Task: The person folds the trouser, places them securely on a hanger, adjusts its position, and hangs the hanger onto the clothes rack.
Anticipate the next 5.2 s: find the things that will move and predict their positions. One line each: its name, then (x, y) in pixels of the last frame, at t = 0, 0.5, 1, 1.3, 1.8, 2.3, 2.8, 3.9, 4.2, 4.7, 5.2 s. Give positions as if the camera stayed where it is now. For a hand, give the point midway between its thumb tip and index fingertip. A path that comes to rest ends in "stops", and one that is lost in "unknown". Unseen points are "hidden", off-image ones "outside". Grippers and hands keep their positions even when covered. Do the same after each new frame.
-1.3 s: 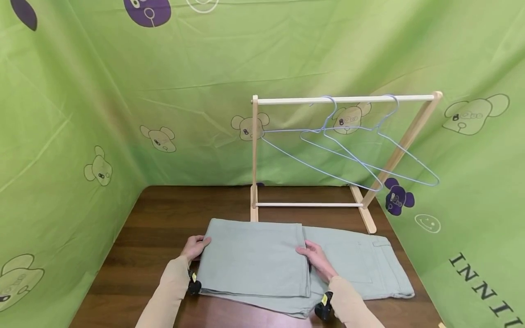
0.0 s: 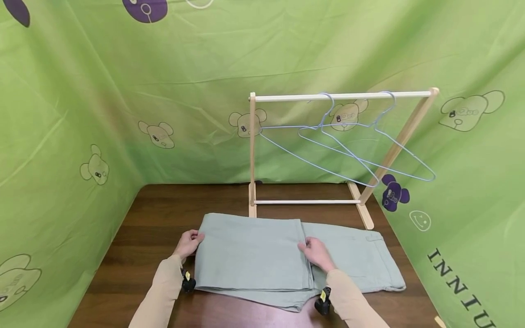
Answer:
right hand: (315, 247) (313, 250) (316, 249) (323, 246) (326, 249) (320, 250) (317, 250) (321, 247) (325, 245) (329, 246) (330, 247)

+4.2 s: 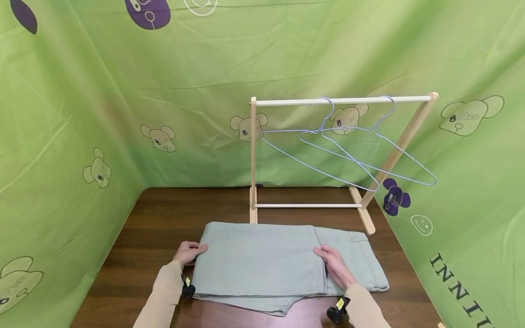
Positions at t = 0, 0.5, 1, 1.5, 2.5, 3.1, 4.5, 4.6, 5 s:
left hand: (219, 248) (221, 248) (222, 245) (226, 248) stops
right hand: (326, 249) (329, 250) (330, 251) (330, 255) (333, 255) (342, 255) (347, 259) stops

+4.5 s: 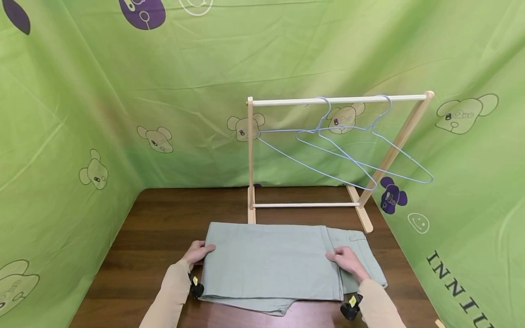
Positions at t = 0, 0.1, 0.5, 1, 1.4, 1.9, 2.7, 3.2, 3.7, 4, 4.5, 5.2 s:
right hand: (345, 258) (345, 258) (348, 258) (347, 254) (352, 254) (354, 258) (358, 257) (359, 254) (358, 255) (358, 255) (352, 253) (350, 254)

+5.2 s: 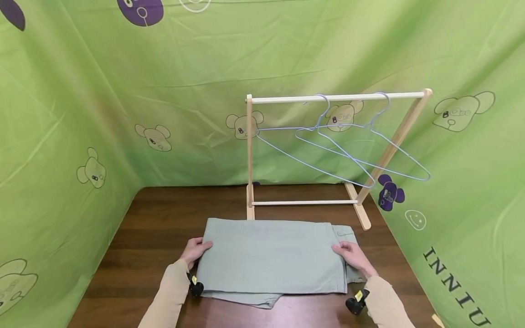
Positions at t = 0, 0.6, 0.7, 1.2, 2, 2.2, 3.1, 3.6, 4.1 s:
right hand: (348, 251) (354, 249) (354, 250) (357, 248) (368, 247) (369, 248) (370, 247) stops

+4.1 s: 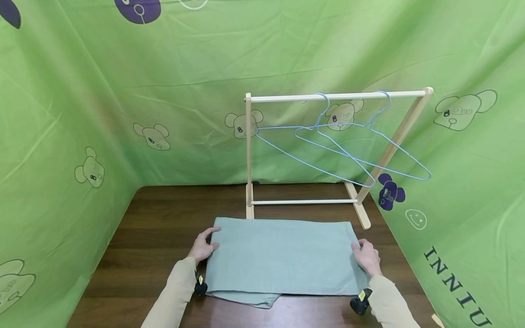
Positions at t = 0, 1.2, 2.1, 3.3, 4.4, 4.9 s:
left hand: (233, 236) (225, 236) (235, 233) (238, 253) (223, 240) (221, 243)
right hand: (370, 243) (362, 246) (345, 233) (333, 231) (342, 228) (353, 207)

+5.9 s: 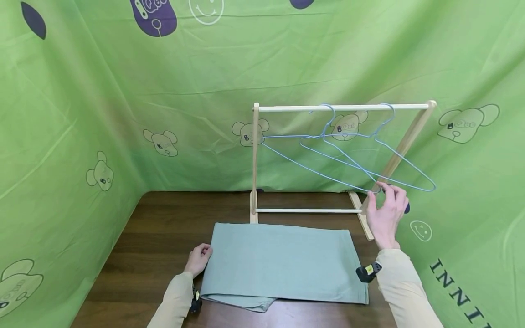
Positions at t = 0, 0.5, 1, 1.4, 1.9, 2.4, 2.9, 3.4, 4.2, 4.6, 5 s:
light blue wire hanger: (322, 152) (321, 153) (321, 154) (321, 153) (325, 151) (327, 174) (326, 203) (318, 226) (297, 236) (288, 241) (283, 245)
right hand: (388, 188) (388, 183) (387, 186) (389, 184) (392, 187) (388, 212) (382, 238) (378, 257) (361, 262) (344, 271) (335, 278)

